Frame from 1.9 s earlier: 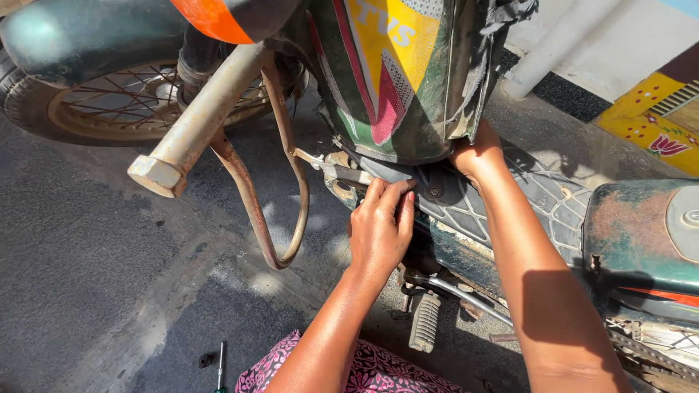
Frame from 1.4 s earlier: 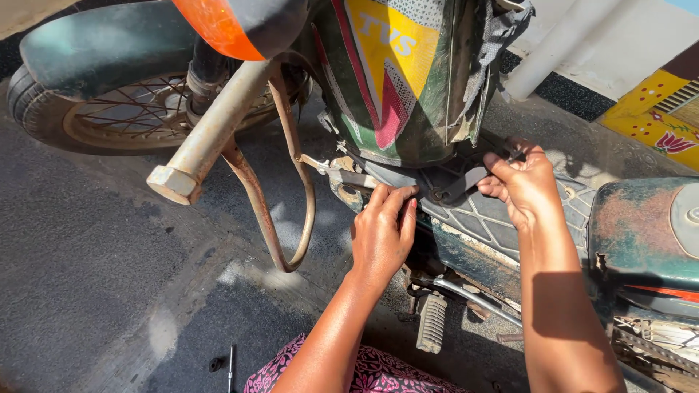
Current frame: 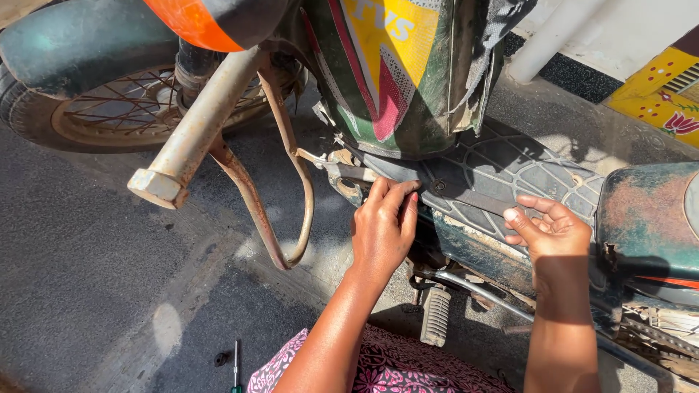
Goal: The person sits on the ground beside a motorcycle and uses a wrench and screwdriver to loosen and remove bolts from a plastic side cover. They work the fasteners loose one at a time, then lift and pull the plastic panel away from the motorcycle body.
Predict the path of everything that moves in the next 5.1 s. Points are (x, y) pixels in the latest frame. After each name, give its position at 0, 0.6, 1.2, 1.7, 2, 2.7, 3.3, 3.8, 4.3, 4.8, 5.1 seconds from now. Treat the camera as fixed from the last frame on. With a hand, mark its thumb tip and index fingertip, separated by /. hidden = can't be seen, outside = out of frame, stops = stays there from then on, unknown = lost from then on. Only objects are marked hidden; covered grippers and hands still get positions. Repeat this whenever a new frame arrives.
flat dark metal wrench: (489, 204) (488, 216) (489, 210) (486, 214) (486, 210) (464, 164) (495, 192) (482, 215) (476, 220) (466, 221) (457, 221)
right hand: (510, 213)/(518, 198) (500, 234)/(516, 212) (499, 227)/(517, 207) (493, 232)/(509, 216) (495, 230)/(508, 213) (483, 153)/(481, 126) (523, 208)/(526, 184) (498, 241)/(509, 218) (488, 246)/(503, 229) (470, 257)/(488, 234) (452, 258)/(471, 235)

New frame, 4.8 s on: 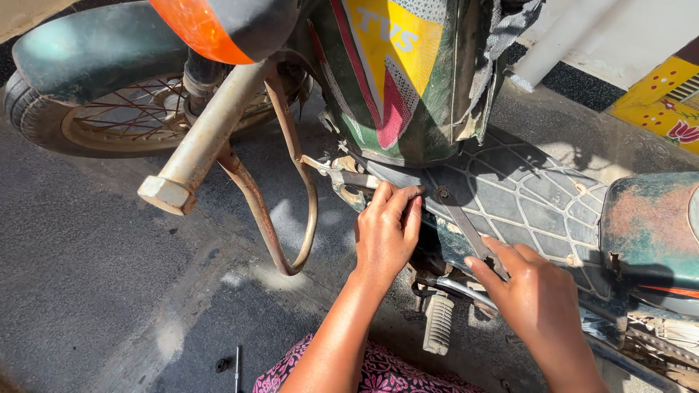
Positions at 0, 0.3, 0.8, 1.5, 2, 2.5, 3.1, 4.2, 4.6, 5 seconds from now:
flat dark metal wrench: (467, 228) (459, 228) (486, 211) (490, 187) (480, 232) (461, 234) (468, 230) (495, 198) (491, 222) (488, 228)
right hand: (471, 264)/(489, 241) (453, 264)/(472, 242) (502, 231)/(506, 208) (517, 194)/(515, 175) (483, 267)/(504, 242) (457, 269)/(480, 246) (470, 265)/(488, 238) (541, 200)/(545, 182) (523, 254)/(531, 228) (504, 267)/(514, 247)

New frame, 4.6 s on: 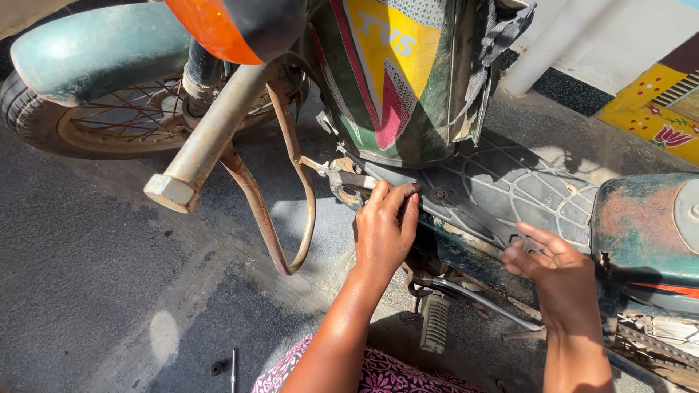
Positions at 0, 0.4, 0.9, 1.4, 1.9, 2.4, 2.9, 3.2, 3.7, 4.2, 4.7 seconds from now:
flat dark metal wrench: (483, 219) (479, 225) (469, 231) (489, 214) (466, 185) (484, 230) (468, 236) (466, 237) (461, 245) (474, 237) (483, 194)
left hand: (416, 197)/(416, 187) (417, 196)/(417, 186) (417, 196)/(418, 187) (417, 197)/(418, 187) (418, 195)/(418, 184) (421, 198)/(420, 186) (420, 200)/(421, 188) (425, 202)/(426, 190) (448, 215)/(438, 201) (448, 217)/(440, 202) (451, 218)/(443, 212)
right hand: (513, 250)/(521, 225) (496, 264)/(504, 244) (478, 269)/(493, 249) (511, 236)/(520, 213) (479, 199)/(482, 173) (491, 260)/(507, 241) (464, 272)/(496, 264) (464, 274)/(491, 256) (454, 272)/(475, 256) (485, 264)/(496, 246) (506, 199)/(508, 178)

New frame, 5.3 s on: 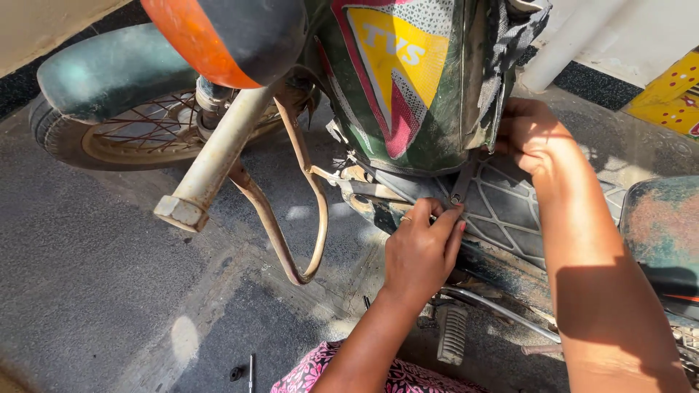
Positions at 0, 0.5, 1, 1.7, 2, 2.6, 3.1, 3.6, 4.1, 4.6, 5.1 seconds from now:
flat dark metal wrench: (467, 172) (499, 195) (491, 191) (481, 183) (464, 173) (451, 177) (476, 180) (500, 234) (498, 237) (488, 239) (488, 233)
left hand: (465, 226)/(461, 210) (440, 214)/(436, 193) (451, 220)/(444, 198) (448, 218)/(443, 199) (447, 216)/(443, 203) (442, 215)/(435, 195) (443, 217)/(434, 196) (453, 224)/(443, 197) stops
right hand: (493, 127)/(482, 111) (536, 182)/(539, 167) (531, 175)/(532, 164) (511, 161)/(510, 148) (479, 144)/(479, 130) (463, 125)/(460, 118) (520, 160)/(514, 139) (510, 259)/(518, 228) (520, 264)/(526, 241) (502, 263)/(511, 241) (506, 260)/(511, 237)

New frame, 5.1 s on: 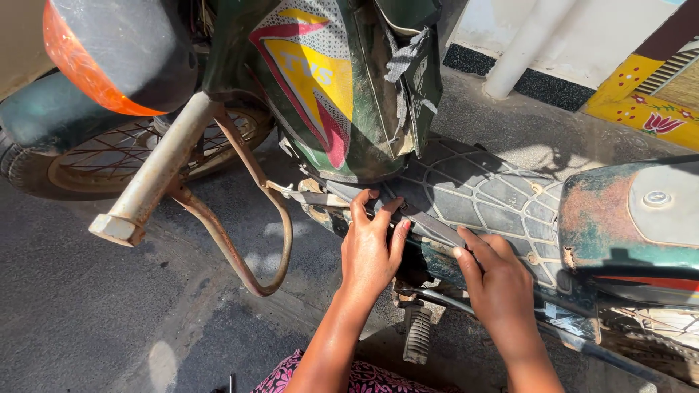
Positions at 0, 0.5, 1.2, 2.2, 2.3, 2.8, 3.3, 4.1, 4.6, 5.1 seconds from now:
flat dark metal wrench: (439, 228) (432, 233) (427, 228) (449, 225) (449, 230) (450, 235) (445, 233) (447, 228) (429, 182) (451, 203)
left hand: (406, 223)/(397, 199) (400, 219)/(396, 199) (391, 218)/(392, 198) (396, 215)/(393, 196) (398, 217)/(394, 198) (396, 215)/(396, 199) (396, 214)/(396, 200) (396, 213)/(395, 197) (397, 212)/(387, 188) (399, 213)/(398, 196)
right hand: (457, 252)/(461, 230) (447, 266)/(454, 244) (441, 263)/(449, 238) (472, 245)/(475, 221) (468, 250)/(472, 226) (463, 257)/(469, 234) (459, 254)/(467, 231) (456, 249)/(465, 226) (452, 169)/(437, 154) (482, 209)/(477, 190)

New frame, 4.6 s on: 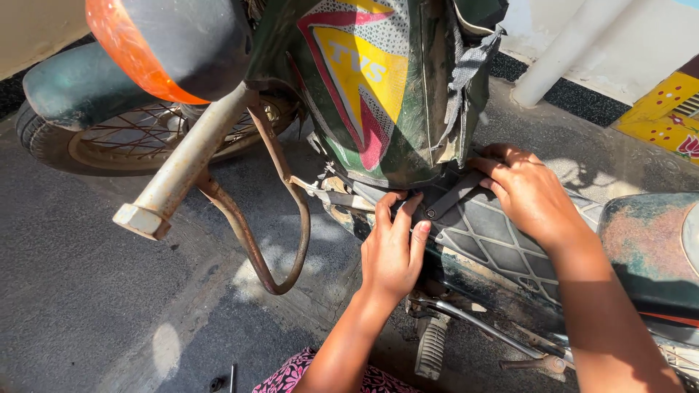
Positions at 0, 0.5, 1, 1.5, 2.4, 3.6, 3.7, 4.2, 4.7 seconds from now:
flat dark metal wrench: (459, 192) (481, 217) (476, 234) (469, 213) (485, 196) (474, 247) (473, 247) (468, 246) (476, 222)
left hand: (426, 222)/(417, 195) (428, 224)/(427, 205) stops
right hand: (485, 181)/(471, 164) (514, 227)/(510, 206) (495, 256)/(501, 235) (495, 224)/(491, 202) (508, 215)/(515, 191) (492, 262)/(497, 235) (491, 264)/(495, 240) (483, 273)/(492, 251) (505, 238)/(497, 212)

